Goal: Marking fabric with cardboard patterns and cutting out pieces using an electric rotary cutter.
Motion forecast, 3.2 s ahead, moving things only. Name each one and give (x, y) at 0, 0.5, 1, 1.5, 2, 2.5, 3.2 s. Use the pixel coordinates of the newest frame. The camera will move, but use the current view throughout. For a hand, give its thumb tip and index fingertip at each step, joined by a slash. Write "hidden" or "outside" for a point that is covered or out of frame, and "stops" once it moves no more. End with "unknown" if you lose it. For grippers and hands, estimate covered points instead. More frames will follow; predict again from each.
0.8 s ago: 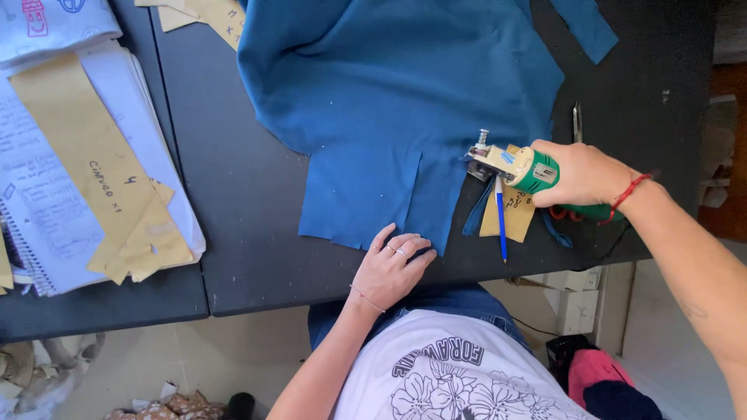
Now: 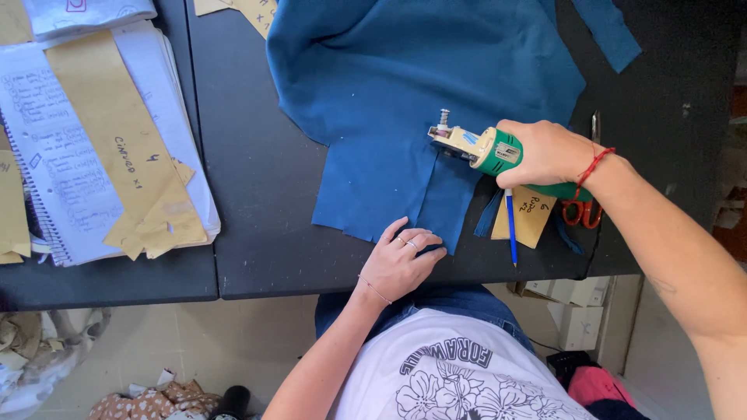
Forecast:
green and cream electric rotary cutter: (490, 150) (554, 254) (511, 267) (486, 258) (469, 255) (480, 260) (668, 219)
left hand: (437, 258)/(442, 254) (414, 271)/(423, 270) (411, 272)/(422, 265) (409, 277)/(418, 268) (408, 278)/(416, 270) (410, 277)/(416, 272) (437, 280)/(437, 281)
right hand: (498, 183)/(497, 149) (559, 291)/(549, 246) (519, 302)/(514, 266) (497, 290)/(492, 251) (474, 286)/(471, 247) (491, 292)/(485, 253) (628, 235)/(689, 236)

